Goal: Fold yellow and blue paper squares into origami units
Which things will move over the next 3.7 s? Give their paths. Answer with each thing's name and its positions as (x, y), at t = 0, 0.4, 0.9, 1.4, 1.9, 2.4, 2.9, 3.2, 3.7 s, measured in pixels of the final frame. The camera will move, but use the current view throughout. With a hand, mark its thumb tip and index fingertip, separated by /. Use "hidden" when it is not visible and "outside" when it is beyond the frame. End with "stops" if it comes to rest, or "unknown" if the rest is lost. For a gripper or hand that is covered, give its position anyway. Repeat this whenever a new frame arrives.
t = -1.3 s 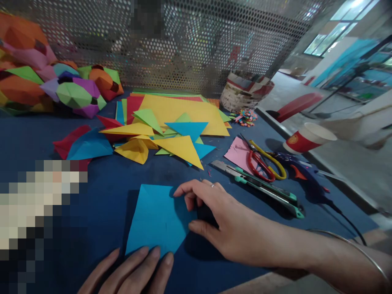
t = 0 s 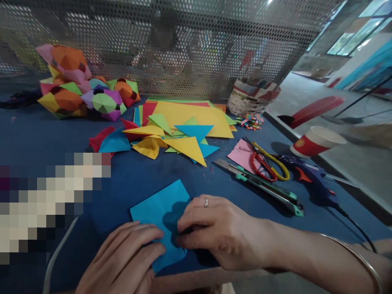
blue paper square: (164, 222) (166, 217) (166, 217) (166, 211) (166, 209) stops
right hand: (194, 237)/(179, 250) (196, 254)/(194, 262) (192, 265)/(193, 260) (184, 258)/(178, 252) (187, 257)/(177, 251) (186, 257)/(175, 250) (182, 253)/(162, 239) (180, 258)/(165, 248) (180, 259)/(166, 247)

